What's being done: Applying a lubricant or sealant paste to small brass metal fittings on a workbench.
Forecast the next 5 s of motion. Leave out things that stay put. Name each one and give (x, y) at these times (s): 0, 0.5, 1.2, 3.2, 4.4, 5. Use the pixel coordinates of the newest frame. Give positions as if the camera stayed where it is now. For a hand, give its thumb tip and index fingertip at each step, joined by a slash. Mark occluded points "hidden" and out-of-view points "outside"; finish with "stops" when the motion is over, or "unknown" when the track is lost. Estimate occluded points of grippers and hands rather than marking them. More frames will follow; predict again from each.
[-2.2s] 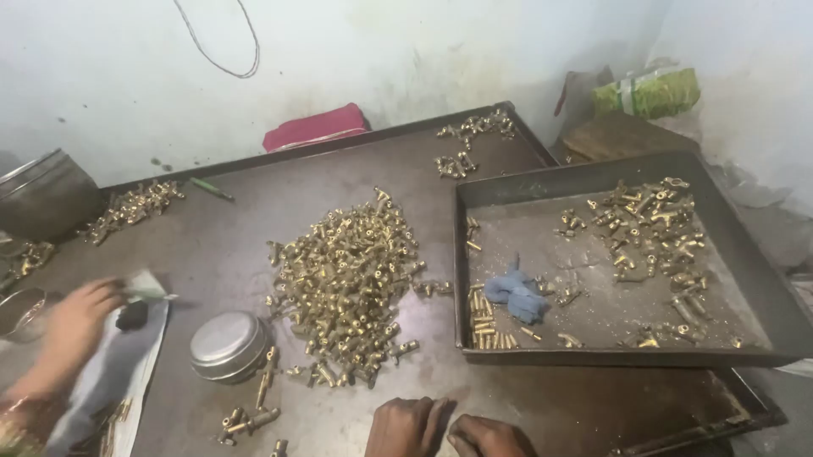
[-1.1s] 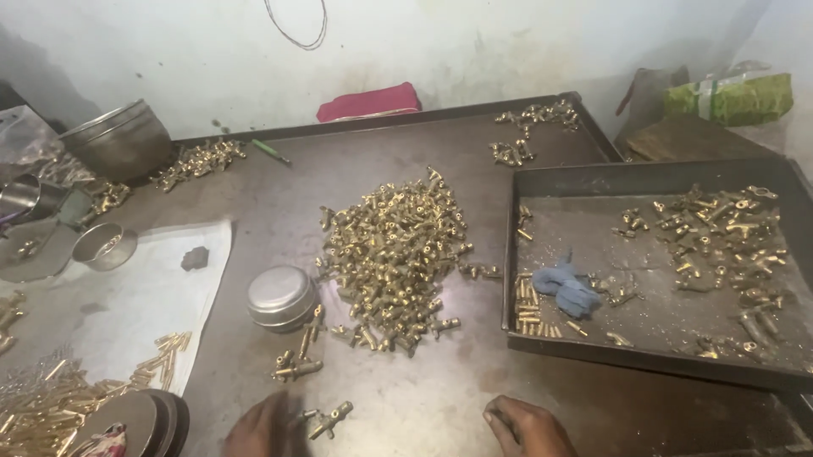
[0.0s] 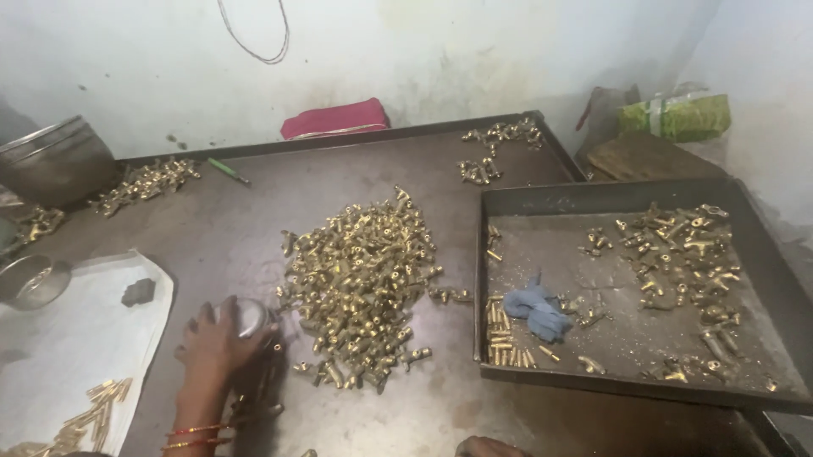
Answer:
round steel paste tin: (241, 322) (238, 327) (154, 402) outside (165, 410) (214, 313)
left hand: (276, 329)/(234, 296) (273, 333)/(221, 295) outside/(135, 381) outside/(319, 442) (142, 408)/(161, 378) (265, 325)/(232, 286)
right hand: (468, 447)/(470, 443) (466, 454)/(470, 451) (466, 453)/(467, 446) outside outside/(417, 435) outside/(446, 421)

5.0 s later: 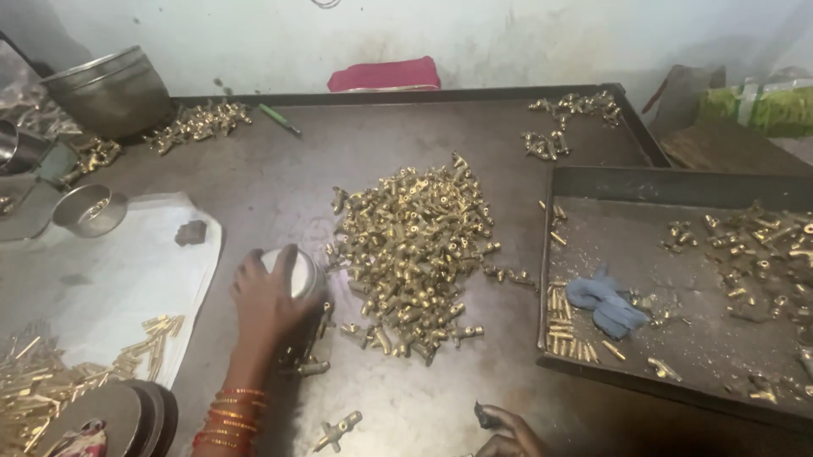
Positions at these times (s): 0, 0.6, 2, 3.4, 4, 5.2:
round steel paste tin: (288, 275) (235, 324) (238, 343) stops
green-handled tool: outside outside (470, 422) (449, 424) (451, 407) (540, 402)
blue rag: (606, 303) (606, 303) (606, 303) (606, 303) (593, 297) (648, 336)
left hand: (325, 291)/(294, 248) (275, 338)/(237, 290) (407, 419)/(435, 417) outside (416, 438)/(419, 446) (499, 418)/(496, 437)
right hand: (492, 453)/(488, 408) outside/(419, 423) (470, 439)/(484, 346) (478, 395)/(469, 321) (586, 310)/(595, 256) (584, 379)/(595, 312)

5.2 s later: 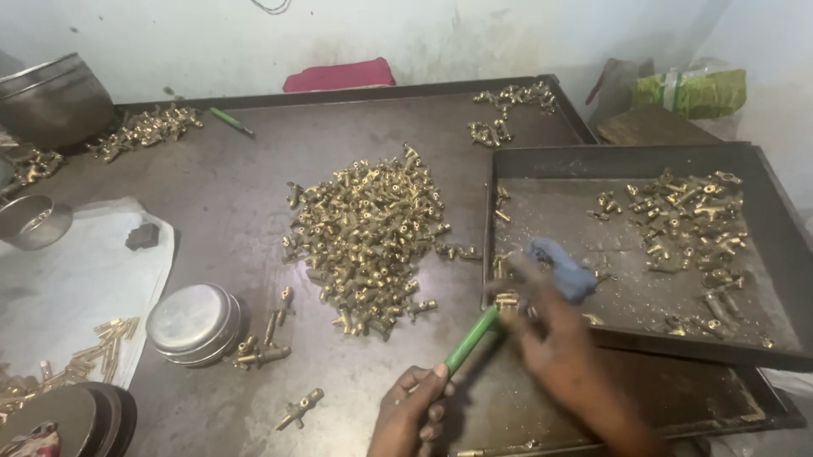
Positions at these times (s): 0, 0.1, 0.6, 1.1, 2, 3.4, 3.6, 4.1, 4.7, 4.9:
green-handled tool: (469, 344) (455, 362) (449, 398) (422, 422) (440, 419) (453, 434) (442, 430) (429, 431) (418, 455) (426, 455)
brass valve fitting: hidden hidden (374, 397) (379, 394) (391, 389) hidden outside (383, 452) (382, 438) (389, 436)
small tapered brass plug: hidden hidden hidden hidden hidden (419, 399) (410, 397) (402, 394) (405, 386) (413, 386)
left hand: (439, 368)/(438, 386) (433, 377)/(429, 394) (350, 379)/(375, 362) (356, 380)/(373, 356) (373, 386)/(377, 361) unknown
right hand: (503, 319)/(507, 258) (470, 364)/(457, 295) (453, 388)/(454, 333) (432, 425)/(432, 363) (444, 411)/(431, 377) (453, 414)/(451, 361) (445, 422)/(450, 360) (427, 433)/(448, 355) (444, 420)/(439, 358) (451, 411)/(430, 367)

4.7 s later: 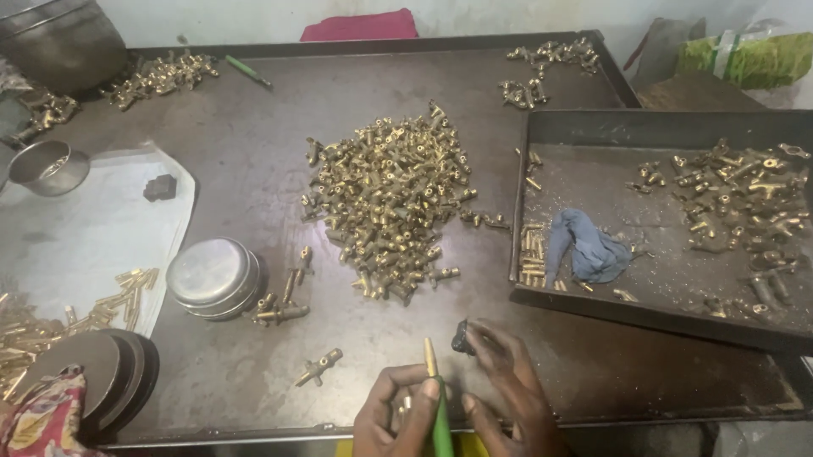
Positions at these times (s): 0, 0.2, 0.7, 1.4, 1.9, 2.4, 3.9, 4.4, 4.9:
green-handled tool: (441, 425) (450, 426) (459, 419) (456, 418) (441, 412) (429, 390) (449, 395) (448, 376) (444, 400)
brass valve fitting: (405, 406) (412, 405) hidden hidden hidden (381, 383) (401, 356) (400, 347) (331, 328)
small tapered brass plug: (431, 357) (439, 358) (455, 361) (458, 370) (440, 367) (397, 332) hidden hidden (403, 361)
left hand: (431, 387)/(432, 376) (441, 387)/(441, 375) (446, 392)/(459, 379) (442, 397)/(456, 393) (430, 392)/(440, 384) (407, 361)/(399, 348) (384, 349)/(375, 315) (397, 349)/(391, 309) (343, 342)/(330, 307)
right hand: (471, 394)/(470, 332) (478, 386)/(461, 340) (466, 374)/(459, 305) (487, 365)/(450, 309) (466, 365)/(440, 303) (452, 416)/(464, 330) (464, 395)/(467, 327) (467, 378)/(469, 321) (464, 396)/(441, 363)

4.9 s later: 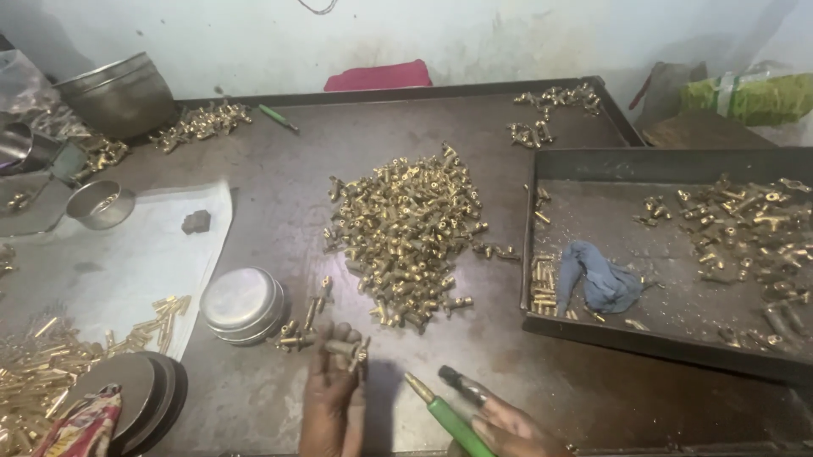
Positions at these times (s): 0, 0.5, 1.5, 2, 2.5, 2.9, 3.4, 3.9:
green-handled tool: (459, 428) (467, 426) (465, 429) (482, 432) (462, 432) (464, 427) (501, 420) (503, 429)
brass valve fitting: (349, 352) (398, 380) (372, 377) (408, 395) (416, 404) (389, 395) (245, 347) (91, 295)
small tapered brass plug: (418, 387) (426, 400) (427, 405) hidden hidden hidden hidden hidden
left hand: (360, 367)/(348, 333) (390, 383)/(382, 348) (368, 382)/(363, 353) (402, 402)/(397, 368) (411, 406)/(410, 377) (383, 399)/(376, 367) (172, 343)/(175, 323) (363, 311)/(362, 294)
right hand: (479, 422)/(455, 390) (485, 427)/(482, 364) (476, 435)/(489, 359) (479, 421)/(498, 353) (463, 425)/(480, 357) (473, 425)/(472, 360) (511, 418)/(515, 368) (518, 433)/(523, 384)

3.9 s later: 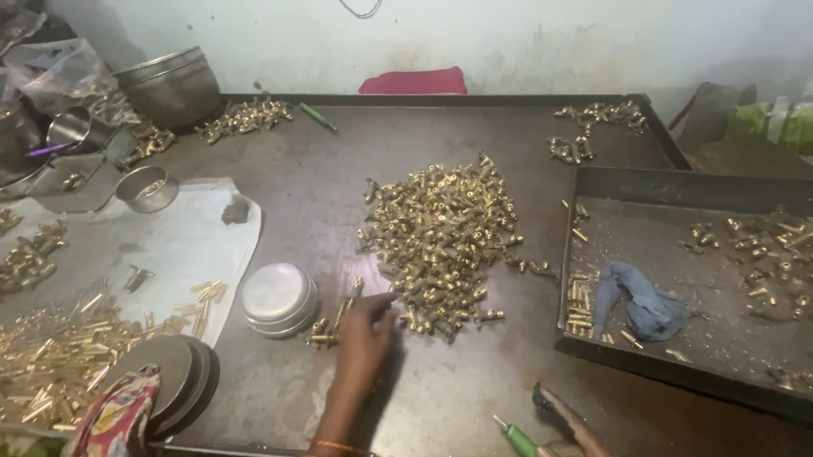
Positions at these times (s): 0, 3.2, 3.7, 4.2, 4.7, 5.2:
green-handled tool: (522, 442) (534, 426) (431, 336) (448, 399) (480, 431) (493, 435)
brass valve fitting: hidden hidden hidden (380, 417) (418, 402) (421, 397)
right hand: (538, 448)/(545, 397) (547, 430)/(562, 383) (434, 343)/(455, 275) (447, 414)/(459, 332) (489, 435)/(496, 370) (499, 438)/(509, 370)

